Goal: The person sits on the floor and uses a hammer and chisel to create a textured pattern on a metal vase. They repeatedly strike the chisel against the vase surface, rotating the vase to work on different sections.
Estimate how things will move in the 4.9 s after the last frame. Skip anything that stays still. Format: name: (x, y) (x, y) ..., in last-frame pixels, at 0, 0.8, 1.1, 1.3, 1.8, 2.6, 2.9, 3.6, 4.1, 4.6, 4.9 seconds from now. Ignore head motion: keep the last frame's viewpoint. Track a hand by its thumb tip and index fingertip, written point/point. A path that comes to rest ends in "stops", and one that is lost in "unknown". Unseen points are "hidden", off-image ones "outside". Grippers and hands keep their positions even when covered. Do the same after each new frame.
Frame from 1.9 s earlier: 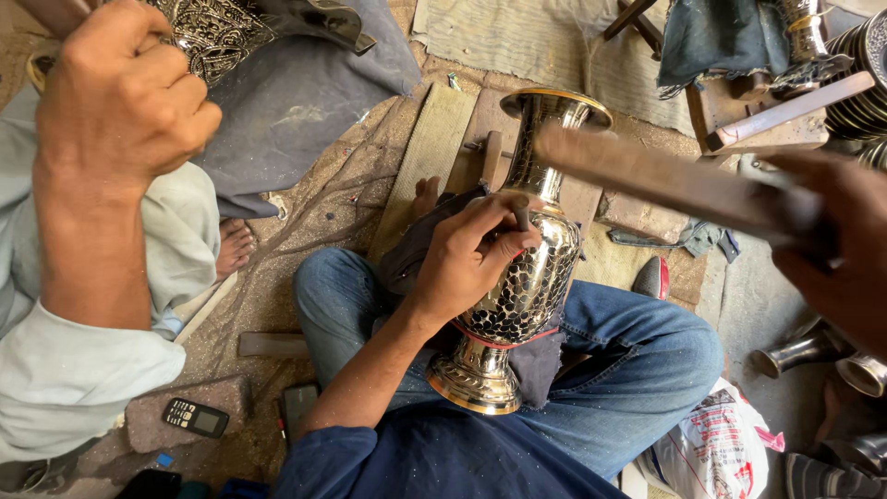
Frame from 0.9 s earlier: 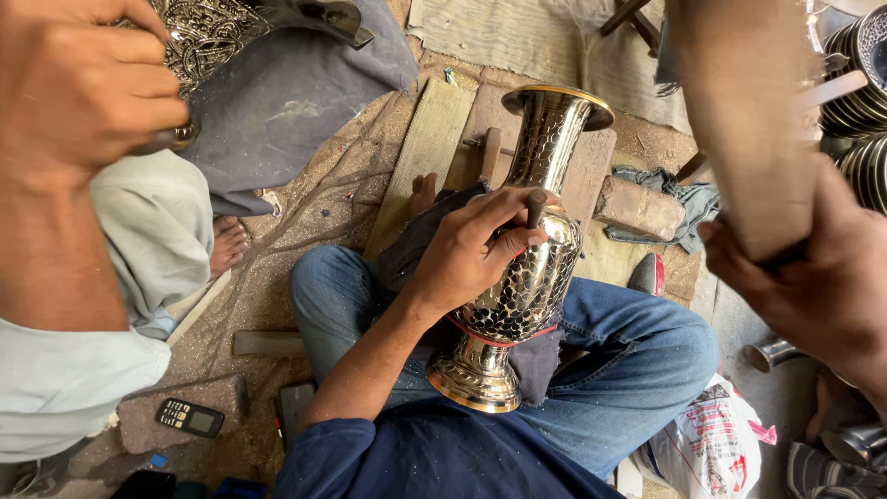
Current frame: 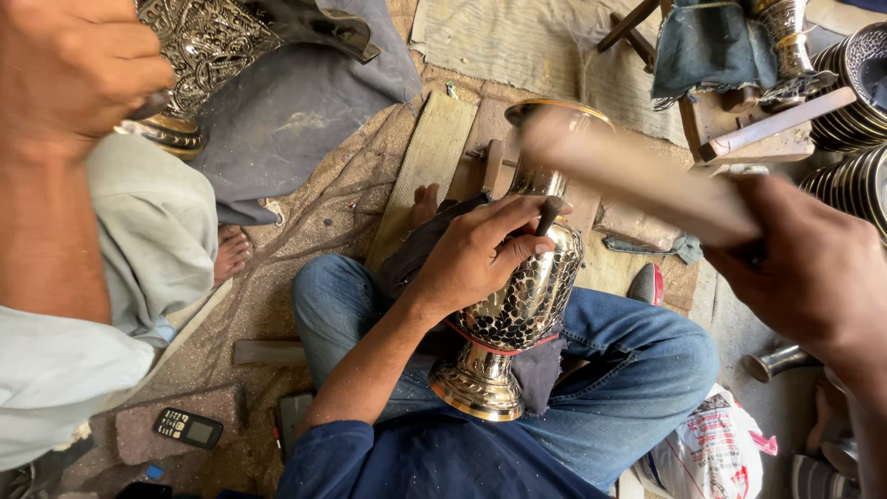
wooden mallet stick: (651, 187) (703, 258) (703, 244) (731, 128) (611, 205) (608, 176) (606, 166) (598, 203) (636, 220) (638, 184) (564, 179)
small metal chisel: (546, 220) (552, 230) (507, 226) (504, 229) (511, 228) (516, 220) (516, 221) (518, 230) (501, 228) (494, 226) (491, 224)
left hand: (550, 246)/(556, 209) (549, 243)/(560, 214) (526, 245)/(520, 215) (526, 244)/(519, 217) (528, 245)/(527, 212) (532, 244)/(530, 215) (533, 248)/(533, 215) (533, 252)/(534, 219) (517, 241)/(517, 221) (510, 242)/(498, 212) (506, 242)/(498, 214)
right hand: (692, 243)/(710, 211) (782, 321)/(789, 279) (770, 306)/(778, 245) (751, 227)/(767, 180) (688, 231)/(708, 194) (684, 212)/(697, 186) (685, 224)/(699, 172) (686, 239)/(692, 208) (710, 259)/(727, 225) (710, 208)/(701, 158) (649, 218)/(662, 187)

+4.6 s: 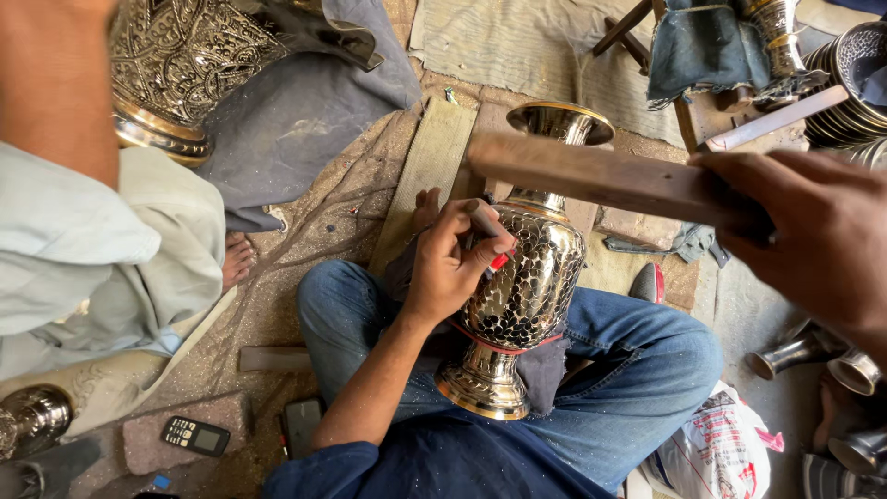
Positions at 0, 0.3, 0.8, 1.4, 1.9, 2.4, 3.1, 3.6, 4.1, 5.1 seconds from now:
wooden mallet stick: (631, 184) (559, 182) (557, 187) (506, 161) (537, 170) (607, 224) (743, 247) (626, 171) (635, 186) (661, 248)
small metal chisel: (492, 230) (488, 228) (485, 232) (484, 234) (483, 231) (474, 244) (512, 231) (524, 238) (528, 240) (533, 251)
left hand: (508, 245)/(496, 216) (504, 245)/(495, 218) (500, 246)/(491, 218) (501, 250)/(493, 224) (498, 251)/(491, 223) (491, 249)/(488, 240) (521, 262)/(526, 217) (524, 271)/(536, 226) (522, 273)/(539, 216) (520, 279)/(539, 236)
right hand: (701, 206)/(690, 158) (642, 217)/(654, 187) (647, 197)/(645, 173) (617, 227)/(631, 179) (652, 245)/(667, 217) (704, 243)/(701, 222) (657, 304)/(669, 265) (674, 268)/(710, 227) (704, 299)/(714, 253) (714, 331)/(731, 296)

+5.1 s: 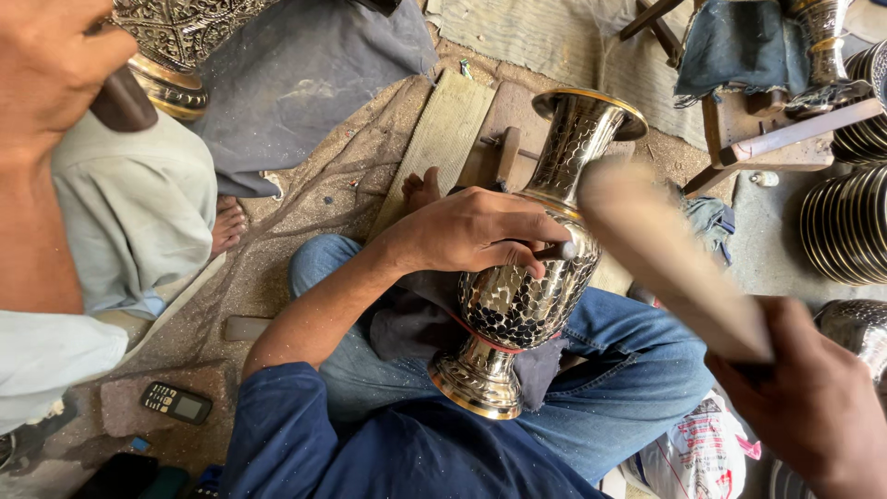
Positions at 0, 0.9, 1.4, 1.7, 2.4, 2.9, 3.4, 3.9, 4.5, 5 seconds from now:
wooden mallet stick: (679, 263) (779, 230) (708, 233) (782, 188) (729, 188) (651, 263) (728, 326) (853, 394) (711, 345) (720, 357)
small metal chisel: (553, 252) (560, 262) (552, 238) (553, 225) (552, 229) (542, 235) (557, 245) (553, 249) (555, 252) (546, 251)
left hand: (535, 281)/(561, 237) (538, 279)/(572, 250) (542, 264)/(571, 227) (538, 260)/(562, 222) (537, 259)/(564, 223) (534, 263)/(570, 223) (533, 263)/(574, 232) (532, 266)/(578, 243) (530, 269)/(577, 252) (541, 254)/(562, 247)
right hand: (720, 355)/(745, 323) (697, 336)/(743, 302) (703, 328)/(749, 298) (688, 298)/(717, 277) (692, 267)/(725, 263) (712, 340)/(745, 320) (750, 389)/(788, 365) (769, 391)/(803, 371) (752, 395)/(782, 379) (749, 407)/(776, 390)

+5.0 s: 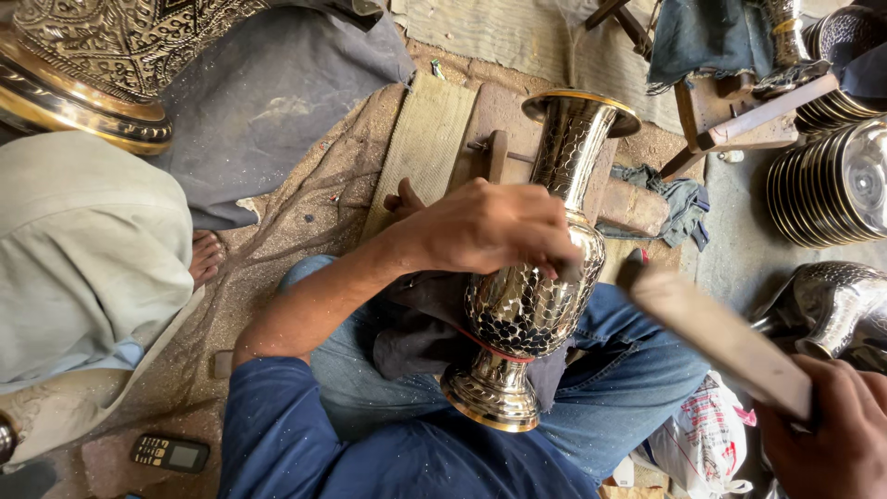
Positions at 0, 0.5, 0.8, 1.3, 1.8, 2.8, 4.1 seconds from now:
wooden mallet stick: (728, 344) (712, 313) (689, 311) (685, 313) (738, 383) (778, 322) (687, 310)
small metal chisel: (563, 265) (106, 284) (50, 294) (85, 321) (112, 342) (522, 241) (530, 263)
left hand: (557, 268)/(580, 261) (134, 249)/(71, 250) (90, 304)/(49, 272) (64, 379)/(48, 337) (109, 323)/(114, 300) (534, 271)/(538, 235) (532, 291)/(549, 263)
right hand: (759, 391)/(786, 373) (667, 372)/(685, 358) (644, 368)/(659, 351) (638, 371)/(652, 348) (607, 363)/(630, 359) (696, 333)/(719, 299) (748, 374)/(774, 320)

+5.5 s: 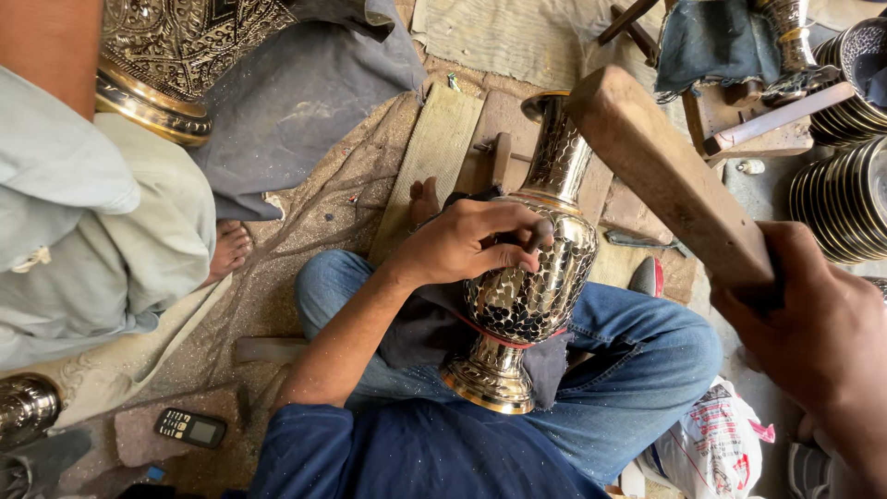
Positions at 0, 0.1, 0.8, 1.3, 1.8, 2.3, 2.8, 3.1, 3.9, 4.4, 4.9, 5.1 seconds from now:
wooden mallet stick: (676, 187) (666, 214) (662, 172) (620, 254) (682, 247) (661, 296) (660, 268) (639, 280) (676, 287) (704, 307) (778, 263) (739, 228)
small metal chisel: (535, 237) (539, 246) (534, 243) (531, 251) (542, 251) (536, 259) (452, 196) (447, 197) (450, 209) (522, 206) (530, 226) (377, 244)
shiny metal vase with honeycomb pattern: (531, 256) (531, 256) (531, 256) (531, 256) (531, 256) (531, 256) (518, 252) (511, 255) (517, 254) (506, 248) stops
left hand: (533, 270)/(540, 241) (534, 275)/(547, 239) (530, 272)/(545, 240) (529, 278)/(543, 246) (531, 276)/(548, 241) (527, 279)/(530, 258) (459, 217)/(467, 198) (456, 220)/(464, 198) (467, 214)/(460, 186) (542, 231)/(533, 195) (549, 239)/(540, 214) (386, 240)/(382, 228)
right hand: (730, 290)/(759, 245) (732, 273)/(756, 234) (672, 285)/(706, 250) (696, 313)/(719, 283) (722, 325)/(748, 289) (736, 354)/(760, 322) (605, 313)/(597, 288) (586, 319)/(579, 306) (615, 319)/(600, 308) (592, 339)/(599, 318) (677, 303)/(696, 271) (663, 295)/(688, 267)

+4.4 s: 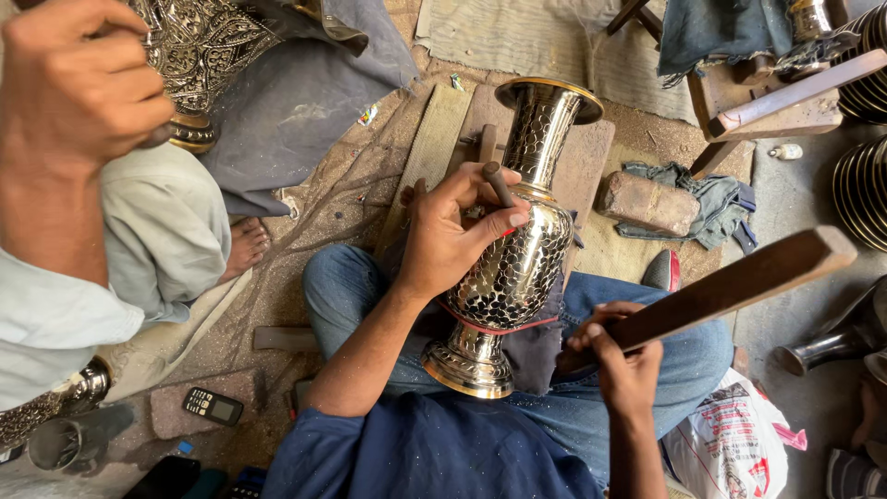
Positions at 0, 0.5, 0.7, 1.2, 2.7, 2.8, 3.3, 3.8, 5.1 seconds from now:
wooden mallet stick: (714, 298) (786, 247) (748, 211) (668, 242) (652, 240) (652, 237) (643, 238) (656, 267) (727, 254)
small metal chisel: (502, 190) (507, 210) (364, 230) (286, 413) hidden hidden hidden (321, 272) (578, 255)
left hand: (522, 215)/(513, 179) (526, 222)/(517, 197) (373, 226)/(368, 215) (324, 446)/(289, 420) (334, 405)/(287, 392) (334, 403)/(288, 391) (319, 385)/(286, 370) (325, 270)/(324, 261) (564, 270)/(594, 234)
right hand: (593, 330)/(601, 309) (675, 291)/(697, 257) (665, 284)/(693, 254) (629, 291)/(642, 269) (613, 290)/(625, 265) (611, 288)/(623, 264) (604, 293)/(618, 268) (587, 316)/(590, 298) (683, 315)/(712, 285)

